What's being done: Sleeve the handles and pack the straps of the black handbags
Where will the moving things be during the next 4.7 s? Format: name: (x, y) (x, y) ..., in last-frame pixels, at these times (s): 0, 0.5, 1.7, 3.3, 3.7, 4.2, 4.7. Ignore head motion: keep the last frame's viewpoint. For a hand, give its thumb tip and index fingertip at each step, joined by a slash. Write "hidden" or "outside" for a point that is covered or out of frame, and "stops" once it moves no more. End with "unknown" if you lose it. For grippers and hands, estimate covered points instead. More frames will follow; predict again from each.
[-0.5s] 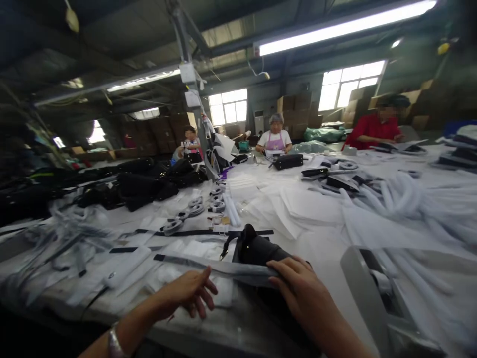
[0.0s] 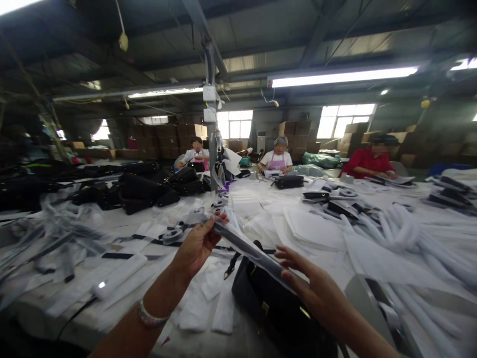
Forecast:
translucent plastic handle sleeve: (252, 253) (245, 216) (280, 243) (306, 255) (292, 289) (285, 297) (286, 306)
left hand: (214, 219)/(219, 213) (227, 181)/(227, 170) (165, 105)/(184, 102) (227, 247)/(225, 238) (243, 237)/(242, 224) (270, 249)/(270, 233) (286, 249)/(284, 236)
right hand: (281, 269)/(275, 248) (289, 279)/(285, 285) (305, 292)/(311, 299) (329, 203)/(328, 210) (294, 252)/(307, 270) (280, 239)/(276, 245) (292, 210)/(278, 214)

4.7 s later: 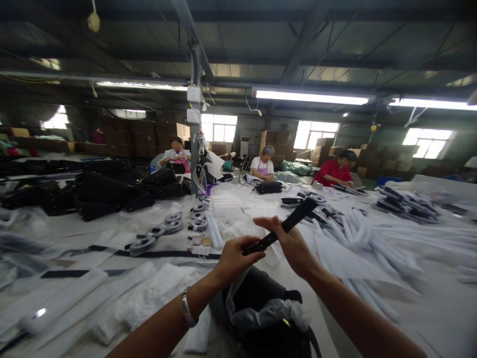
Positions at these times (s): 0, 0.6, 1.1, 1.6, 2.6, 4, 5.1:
black handbag: (262, 318) (265, 323) (263, 319) (265, 319) (264, 325) (261, 316) (248, 313)
translucent plastic handle sleeve: (265, 314) (270, 305) (274, 299) (274, 301) (263, 299) (270, 301) (279, 291)
left hand: (265, 254)/(264, 241) (271, 263)/(271, 252) (266, 263)/(266, 254) (267, 263)/(267, 255) (269, 260)/(267, 252) (254, 261)/(255, 247) (179, 274)/(180, 267)
right hand: (273, 216)/(259, 219) (275, 247)/(270, 247) (296, 242)/(290, 242) (283, 252)/(276, 246) (268, 259)/(262, 253) (252, 256)/(256, 255) (249, 268)/(245, 227)

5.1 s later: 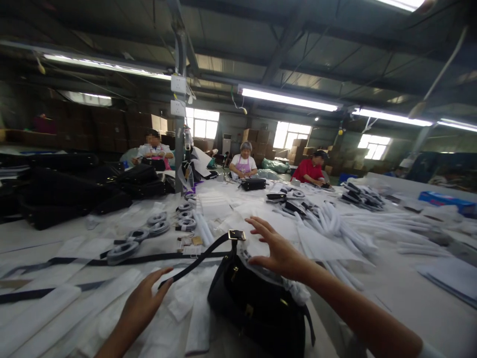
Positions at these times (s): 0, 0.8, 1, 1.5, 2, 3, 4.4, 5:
black handbag: (257, 303) (285, 310) (301, 311) (310, 312) (306, 336) (280, 341) outside outside
translucent plastic handle sleeve: (283, 278) (305, 235) (308, 232) (312, 235) (323, 244) (304, 240) (290, 327) (290, 327)
left hand: (177, 277)/(175, 270) (261, 256)/(260, 247) (273, 259)/(269, 253) (284, 260)/(278, 278) (289, 282)/(282, 295) (253, 292)/(250, 277) (258, 293)/(255, 279) (251, 302)/(248, 286)
right hand: (252, 261)/(246, 223) (310, 234)/(305, 233) (314, 233)/(306, 232) (312, 230)/(304, 231) (294, 261)/(284, 275) (269, 274)/(254, 276) (278, 264)/(266, 253) (376, 204)/(355, 208)

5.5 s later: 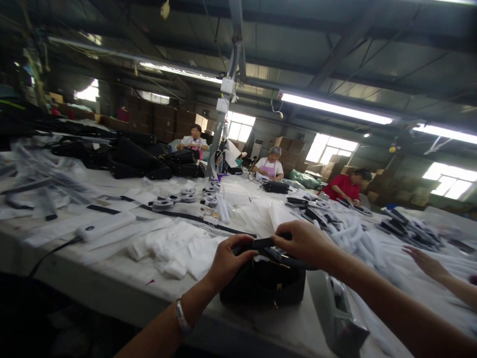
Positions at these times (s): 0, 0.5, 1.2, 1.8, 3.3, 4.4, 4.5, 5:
black handbag: (264, 278) (264, 279) (267, 282) (264, 281) (273, 280) (287, 288) stops
translucent plastic handle sleeve: (279, 257) hidden hidden hidden (309, 231) (333, 225) stops
left hand: (257, 252)/(254, 241) (264, 259)/(259, 247) (264, 262)/(259, 245) (254, 257)/(252, 242) (278, 213)/(277, 230) (287, 235)/(280, 242) (286, 232)/(277, 240) (283, 230)/(275, 222)
right hand: (273, 236)/(276, 242) (268, 245)/(276, 255) (261, 249)/(267, 256) (254, 264)/(253, 244) (284, 218)/(268, 220) (302, 218)/(295, 219) (302, 220)/(293, 220) (286, 233)/(275, 228)

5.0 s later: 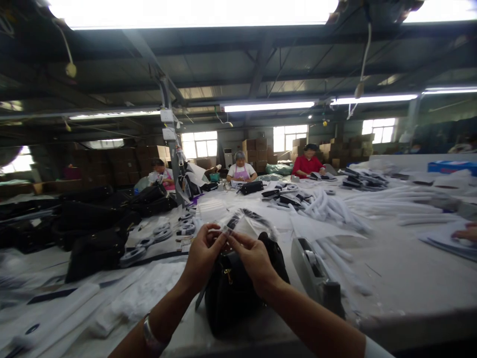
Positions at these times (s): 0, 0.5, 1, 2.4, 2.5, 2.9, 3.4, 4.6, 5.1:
translucent plastic handle sleeve: (250, 215) (250, 217) (249, 220) (241, 215) (240, 213) (252, 224) (254, 217) (242, 234) (244, 211)
left hand: (228, 233)/(225, 228) (222, 230)/(225, 228) (229, 232)/(233, 237) (221, 233)/(226, 233) (216, 232)/(222, 234) (221, 250)/(223, 257) (220, 249)/(223, 258) (210, 239)/(215, 236) (221, 239)/(225, 232)
right hand: (229, 235)/(223, 234) (215, 255)/(217, 247) (223, 244)/(217, 260) (247, 221)/(245, 218) (253, 212)/(251, 211) (265, 211)/(261, 216) (279, 208)/(280, 224) (279, 241)/(269, 230) (273, 235)/(271, 226)

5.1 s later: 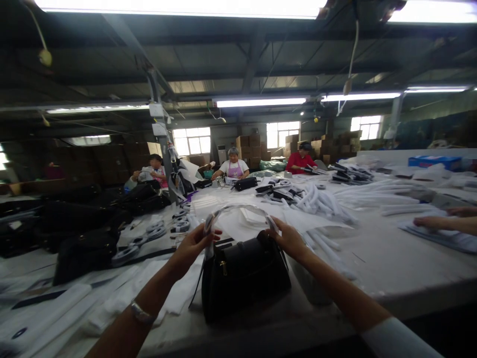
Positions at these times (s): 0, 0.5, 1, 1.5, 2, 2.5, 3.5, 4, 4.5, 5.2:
black handbag: (246, 275) (241, 278) (240, 284) (242, 285) (242, 286) (244, 284) (246, 285) (245, 286) (247, 283) (253, 276)
translucent plastic handle sleeve: (238, 206) (242, 205) (240, 204) (238, 205) (243, 204) (251, 209) (252, 211) (252, 213) (248, 209) (252, 211)
left hand: (215, 234)/(220, 227) (221, 235)/(221, 238) (221, 249)/(223, 246) (215, 280)/(212, 273) (217, 276)/(217, 271) (220, 275)/(220, 271) (223, 278)/(221, 272) (223, 279)/(219, 273) (219, 278)/(218, 274) (206, 295)/(211, 301)
right hand: (267, 229)/(265, 220) (221, 272)/(218, 269) (222, 268)/(223, 263) (215, 254)/(224, 264) (219, 264)/(224, 269) (222, 268)/(225, 273) (226, 276)/(228, 277) (225, 277)/(228, 276) (227, 268)/(228, 267) (214, 303)/(215, 313)

